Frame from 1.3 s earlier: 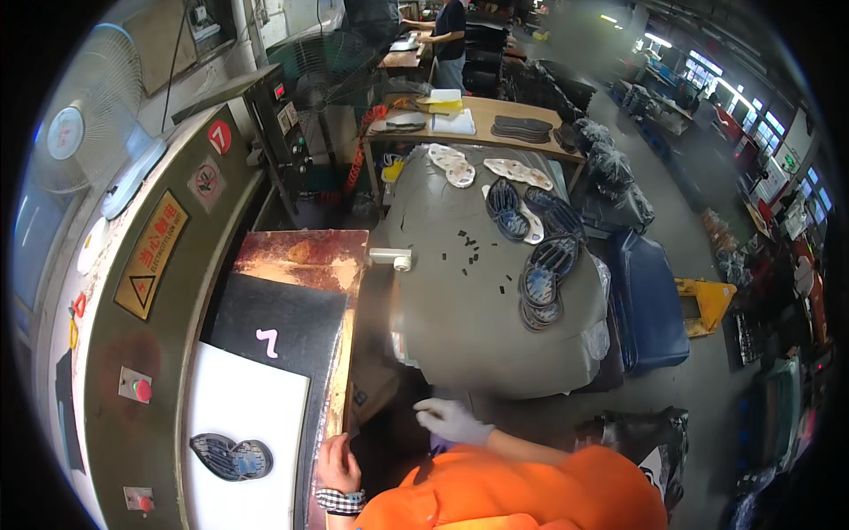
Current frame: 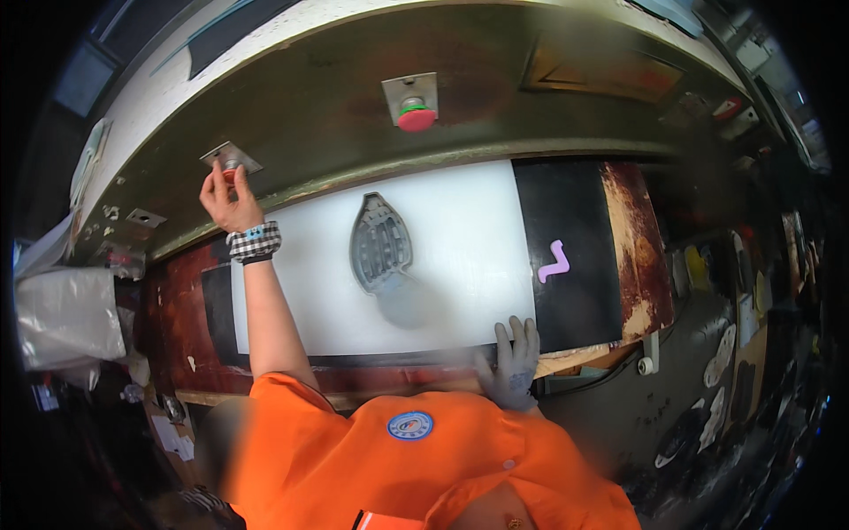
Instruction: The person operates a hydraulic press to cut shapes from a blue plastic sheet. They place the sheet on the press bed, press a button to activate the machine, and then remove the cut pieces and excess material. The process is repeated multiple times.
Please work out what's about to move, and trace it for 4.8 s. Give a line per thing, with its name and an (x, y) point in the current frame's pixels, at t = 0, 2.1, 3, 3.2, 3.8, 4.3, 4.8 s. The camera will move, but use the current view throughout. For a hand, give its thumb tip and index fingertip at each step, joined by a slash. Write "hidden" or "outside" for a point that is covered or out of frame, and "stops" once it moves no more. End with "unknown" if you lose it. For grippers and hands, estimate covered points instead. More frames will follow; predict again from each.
red wooden sliding press table: (405, 285) (405, 285) (423, 226) (448, 222) (538, 195) (523, 205) (513, 217)
left hand: (238, 166)/(216, 159) (526, 282)/(535, 265) (467, 255)/(469, 230) (464, 253)/(465, 226) (517, 222)/(512, 209) (501, 236)/(497, 227) (484, 241)/(485, 233)
right hand: (481, 353)/(498, 326) outside (593, 320)/(599, 315) (634, 321)/(639, 319) (693, 230)/(703, 239) (682, 183)/(691, 184) (710, 196)/(706, 190)

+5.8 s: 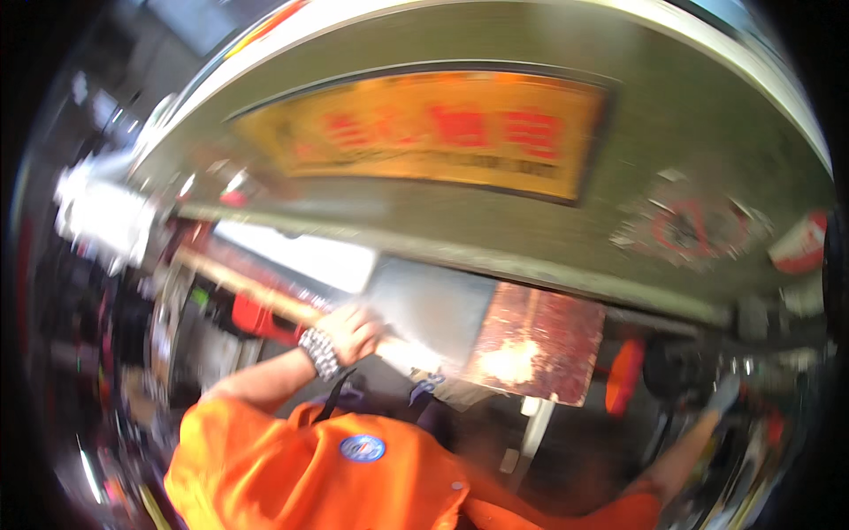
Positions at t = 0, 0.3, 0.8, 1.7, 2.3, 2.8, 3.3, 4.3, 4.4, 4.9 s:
red wooden sliding press table: (385, 311) (382, 303) (388, 309) (480, 318) (454, 313) (480, 318) (480, 318) (490, 323) (475, 328) (276, 320)
left hand: (371, 336)/(378, 326) (375, 338)/(384, 327) (369, 344)/(376, 333) (367, 315)/(367, 306) (355, 311)/(354, 307) (349, 308)/(347, 304) (359, 316)/(359, 312) (392, 339)/(399, 328) (394, 349)/(400, 339) (300, 409)/(304, 410)
right hand: (732, 369)/(732, 360) (738, 376)/(737, 375) (732, 384)/(724, 365) (692, 356)/(699, 364) (701, 362)/(681, 358) (719, 363)/(727, 369) (735, 366)/(745, 372) (664, 365)/(690, 370) (588, 354)/(619, 349) (333, 315)/(369, 304)

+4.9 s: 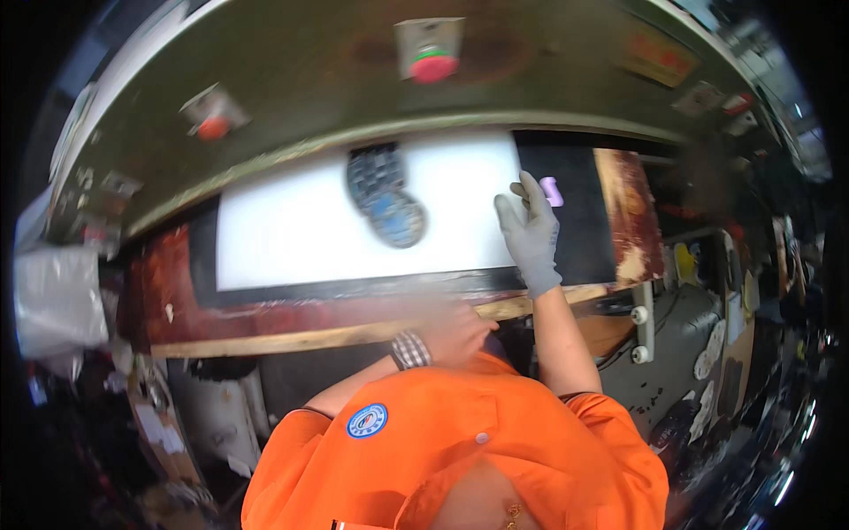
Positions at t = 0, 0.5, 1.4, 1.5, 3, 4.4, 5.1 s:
sole-shaped metal cutting die: (383, 192) (394, 229) (626, 291) (627, 294) (628, 282) stops
white cutting board: (365, 212) (365, 212) (365, 212) (365, 212) (367, 264) (483, 294) (483, 294)
left hand: (481, 331)/(493, 326) (267, 266)/(246, 247) (547, 403)/(566, 380) (548, 407)/(566, 387) (239, 321)/(227, 317) (345, 235)/(326, 204) (499, 311)/(515, 270)
right hand: (497, 198)/(521, 176) (394, 285)/(412, 234) (600, 319)/(630, 303) (602, 320)/(630, 305) (543, 311)/(546, 301) (552, 399)/(560, 393) (528, 423)/(530, 413)

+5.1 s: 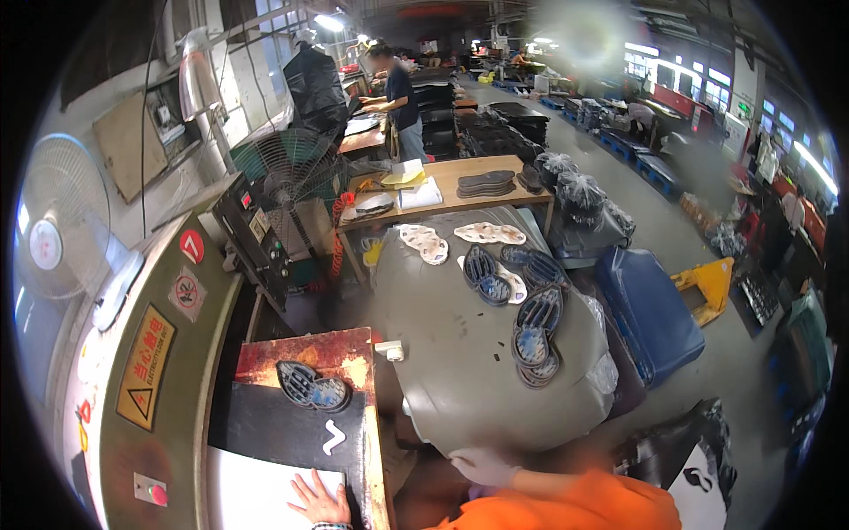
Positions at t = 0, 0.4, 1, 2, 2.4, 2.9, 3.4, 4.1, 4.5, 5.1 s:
blue plastic sheet: (650, 311) (650, 311) (650, 311) (649, 326) (649, 330) (672, 299) (695, 355) (652, 498) outside (462, 524)
left hand: (342, 489)/(310, 473) (325, 483)/(300, 467) (608, 436)/(614, 427) (647, 381)/(634, 380) (646, 366)/(642, 381) (681, 308)/(672, 318) (725, 351)/(724, 343) (714, 512)/(716, 496) outside unknown
right hand: (457, 464)/(453, 458) (535, 501)/(535, 499) (649, 478)/(649, 478) (664, 479)/(658, 487) (672, 463)/(665, 471) (674, 467)/(668, 473) (704, 444)/(699, 449) (671, 456)/(673, 460) (665, 428)/(657, 437) (568, 363)/(549, 344)

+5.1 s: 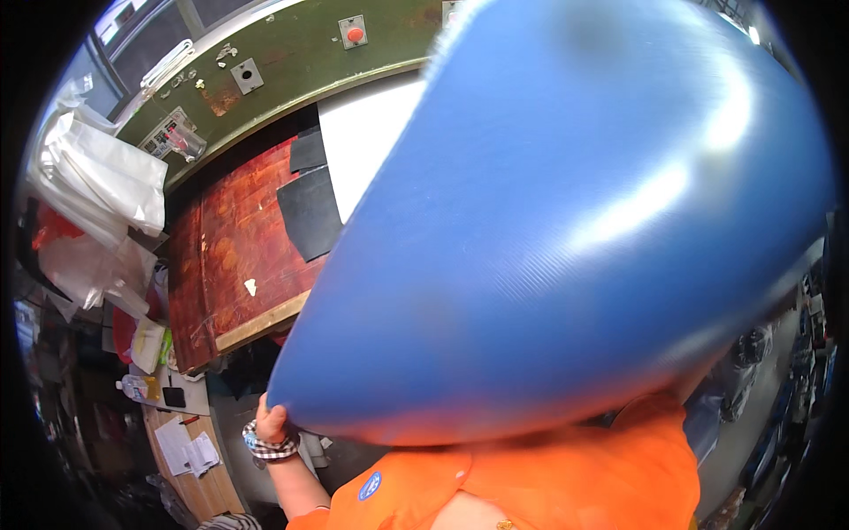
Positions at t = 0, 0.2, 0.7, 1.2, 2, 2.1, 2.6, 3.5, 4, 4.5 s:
sole-shaped metal cutting die: (599, 128) (599, 128) (599, 128) (599, 128) (599, 128) (599, 128) (600, 130) (390, 129) (360, 148) (352, 104)
blue plastic sheet: (557, 238) (471, 182) (480, 154) (453, 161) (446, 141) (448, 142) (441, 138) (424, 125) (410, 124) (396, 91)
red wooden sliding press table: (252, 245) (252, 245) (252, 245) (252, 245) (252, 245) (252, 245) (252, 245) (252, 245) (252, 245) (391, 167)
left hand: (274, 409)/(288, 375) (314, 342)/(316, 322) (374, 272)/(368, 278) (325, 166)/(312, 166) (345, 201)/(326, 208) (344, 210)/(328, 218) (344, 206)/(328, 216) (352, 194)/(341, 186) (342, 182)/(323, 169) (355, 184)/(349, 184)
right hand: (728, 217)/(727, 208) (626, 197)/(625, 183) (585, 177)/(582, 179) (524, 83)/(531, 80) (548, 132)/(558, 130) (553, 136)/(559, 134) (600, 153)/(610, 139) (408, 143)/(411, 123) (371, 178)/(369, 142) (441, 93)/(447, 82)

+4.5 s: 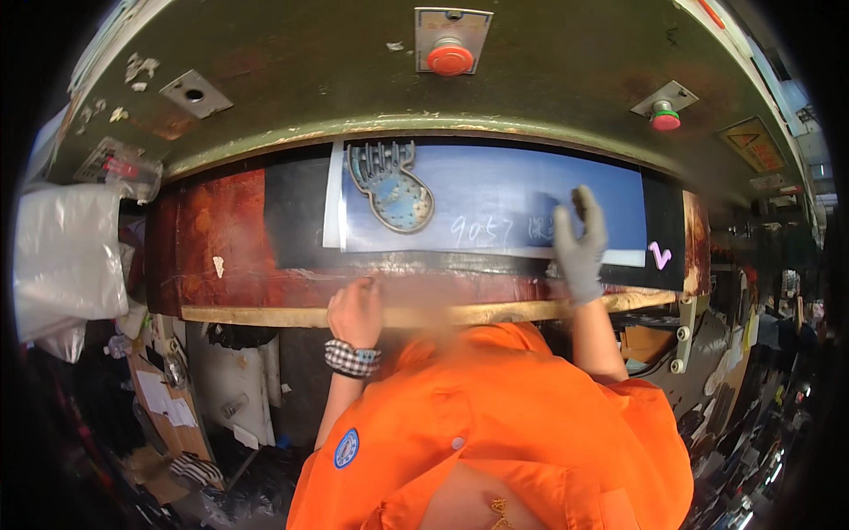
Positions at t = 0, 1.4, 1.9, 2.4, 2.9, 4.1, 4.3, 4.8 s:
sole-shaped metal cutting die: (387, 183) (387, 183) (387, 183) (387, 183) (387, 183) (464, 215) (462, 195) (466, 160)
red wooden sliding press table: (431, 245) (430, 213) (429, 204) (428, 207) (415, 265) (408, 276) (427, 259) (452, 220)
left hand: (370, 283)/(362, 278) (371, 222)/(367, 233) (371, 206)/(368, 220) (373, 207)/(368, 219) (347, 258)/(342, 254) (352, 289)/(347, 302) (344, 256)/(339, 257) (377, 234)/(377, 227)
right hand: (557, 207)/(577, 186) (655, 134)/(649, 137) (649, 120)/(645, 119) (542, 225)/(545, 221) (438, 238)/(454, 191) (462, 286)/(485, 225) (488, 244)/(526, 189) (654, 102)/(705, 120)

